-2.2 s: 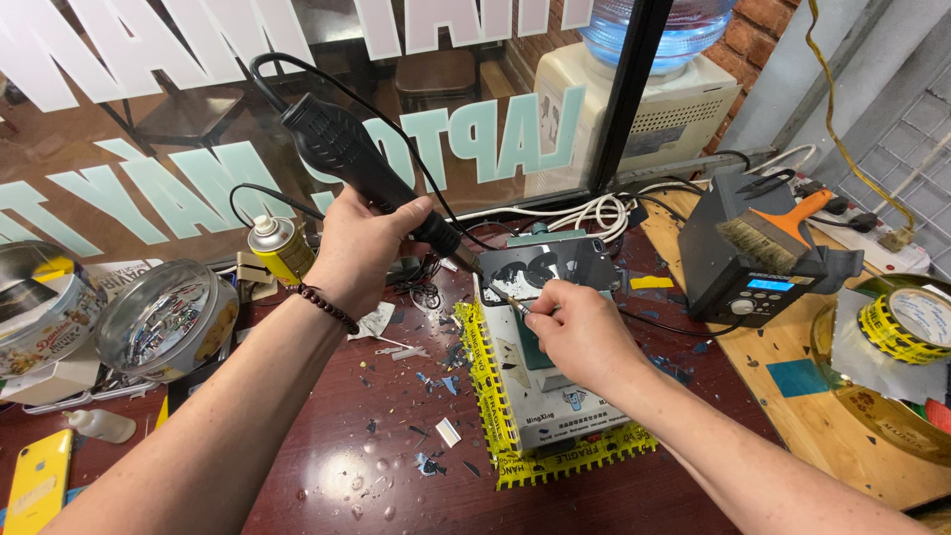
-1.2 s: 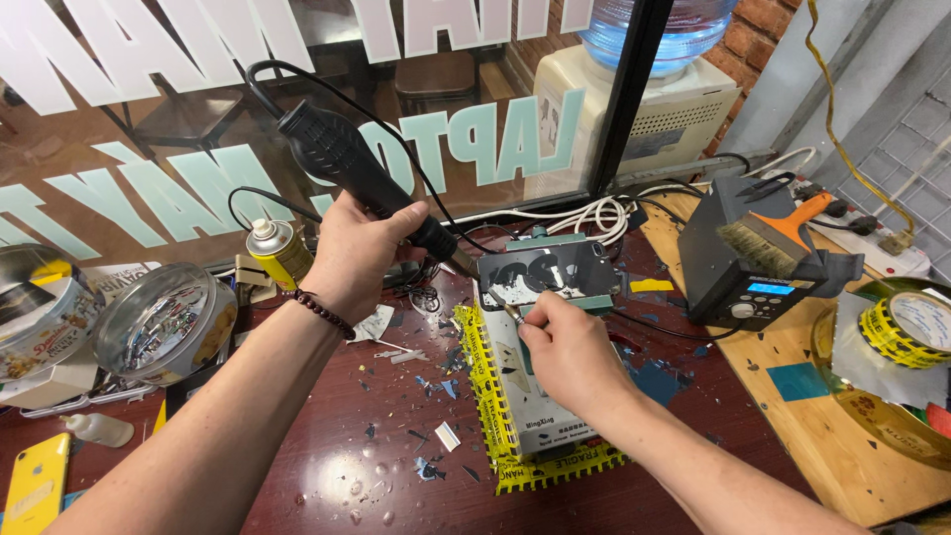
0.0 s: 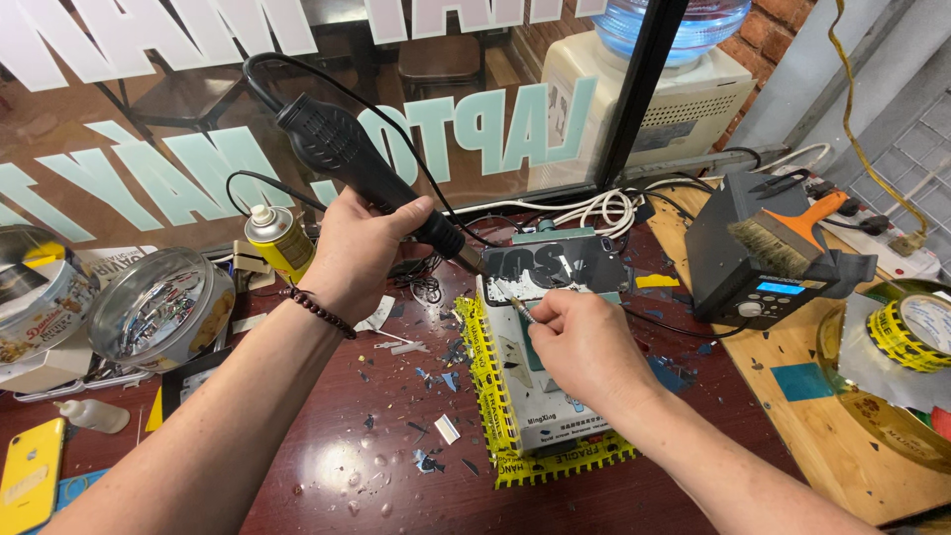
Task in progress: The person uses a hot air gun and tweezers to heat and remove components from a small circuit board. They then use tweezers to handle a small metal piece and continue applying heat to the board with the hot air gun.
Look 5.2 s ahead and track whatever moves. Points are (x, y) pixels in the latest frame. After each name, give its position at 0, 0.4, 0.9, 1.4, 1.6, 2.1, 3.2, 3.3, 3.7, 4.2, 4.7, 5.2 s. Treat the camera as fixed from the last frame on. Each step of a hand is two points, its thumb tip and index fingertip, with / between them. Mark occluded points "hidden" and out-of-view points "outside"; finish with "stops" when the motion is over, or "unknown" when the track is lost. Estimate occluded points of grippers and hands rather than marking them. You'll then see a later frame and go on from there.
black hot air gun: (371, 175) (385, 179) (372, 178) (384, 176) (369, 168) (388, 180) (401, 178) (400, 178) (409, 181) (392, 178) (380, 177) (399, 173)
thin metal scraping tool: (525, 312) (520, 309) (523, 307) (514, 302) (525, 307) (537, 309) (545, 305) (546, 305) (546, 306) (537, 302) (545, 306) (534, 299)
left hand: (424, 202)/(409, 191) (434, 203)/(418, 195) (426, 205)/(410, 193) (435, 200)/(420, 193) (420, 193)/(405, 183) (439, 205)/(424, 195) (449, 204)/(437, 196) (451, 202)/(437, 194) (457, 207)/(442, 200) (447, 206)/(433, 200) (432, 206)/(419, 202) (450, 200)/(436, 195)
right hand: (537, 329)/(536, 325) (527, 331)/(525, 326) (533, 323)/(534, 317) (520, 328)/(517, 325) (532, 327)/(530, 327) (548, 332)/(550, 327) (556, 328)/(559, 327) (559, 325)/(561, 324) (555, 324)/(557, 323) (545, 322)/(547, 324) (561, 325)/(553, 311) (547, 316)/(543, 313)

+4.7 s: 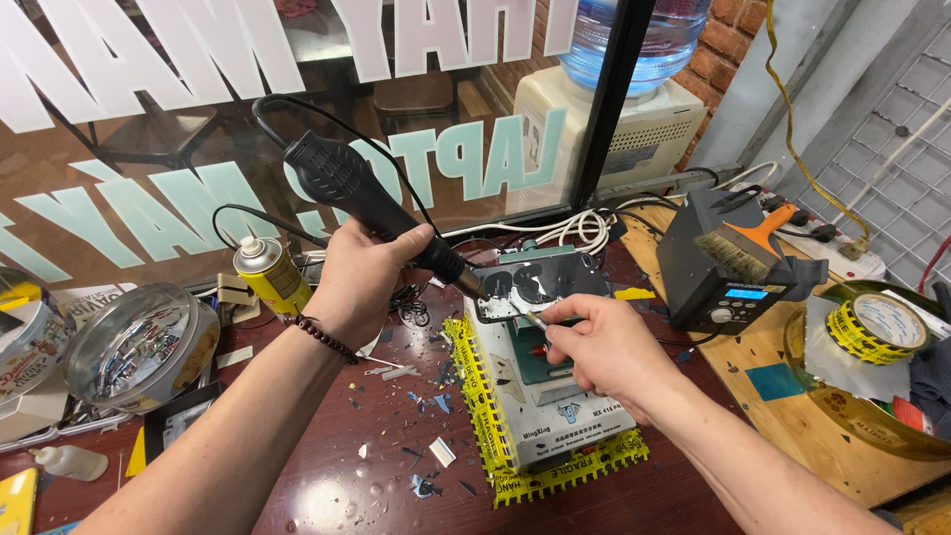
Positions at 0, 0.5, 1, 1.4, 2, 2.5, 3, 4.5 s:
black hot air gun: (374, 205) (392, 201) (397, 195) (397, 199) (390, 198) (389, 193) (299, 245) (392, 200)
left hand: (425, 230)/(411, 227) (441, 224)/(427, 220) (446, 217)/(431, 213) (446, 224)/(432, 218) (440, 222)/(425, 213) (439, 216)/(423, 209) (343, 266)/(336, 267) (434, 222)/(423, 219)

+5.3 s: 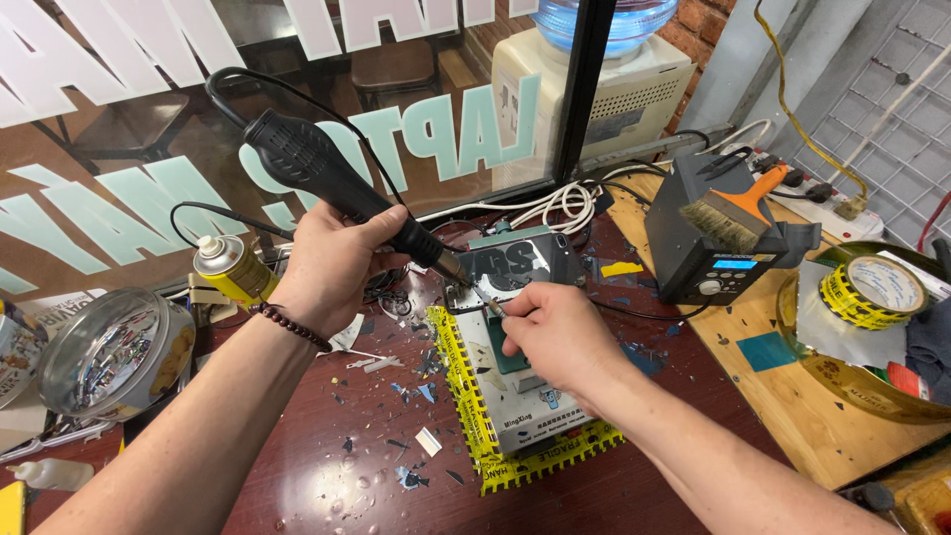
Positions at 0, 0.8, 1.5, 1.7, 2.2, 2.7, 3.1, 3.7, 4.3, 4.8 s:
black hot air gun: (348, 190) (353, 188) (322, 199) (333, 200) (303, 204) (320, 203) (319, 203) (333, 189) (326, 177) (343, 170)
left hand: (397, 210)/(388, 207) (405, 211)/(392, 210) (373, 219)/(361, 214) (385, 218)/(375, 214) (357, 218)/(350, 215) (370, 220)/(360, 215) (371, 220)/(359, 217) (385, 208)/(374, 204) (384, 203)/(372, 198) (402, 202)/(384, 186)

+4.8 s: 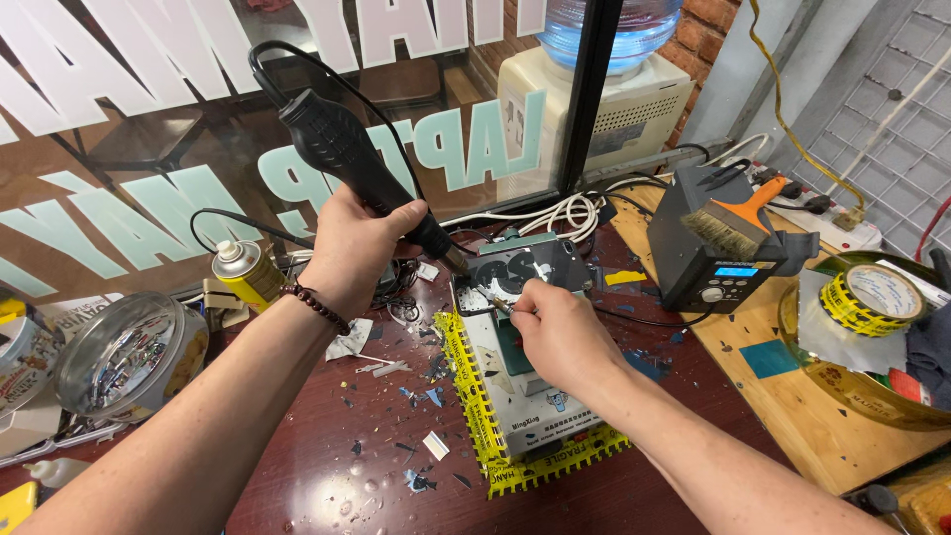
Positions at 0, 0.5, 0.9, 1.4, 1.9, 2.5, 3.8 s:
black hot air gun: (366, 175) (365, 175) (363, 175) (362, 175) (362, 178) (358, 184) (310, 220)
left hand: (420, 205)/(403, 191) (419, 203)/(403, 192) (417, 204)/(402, 191) (416, 204)/(399, 193) (417, 209)/(400, 196) (411, 211)/(393, 202) (360, 241)/(345, 238)

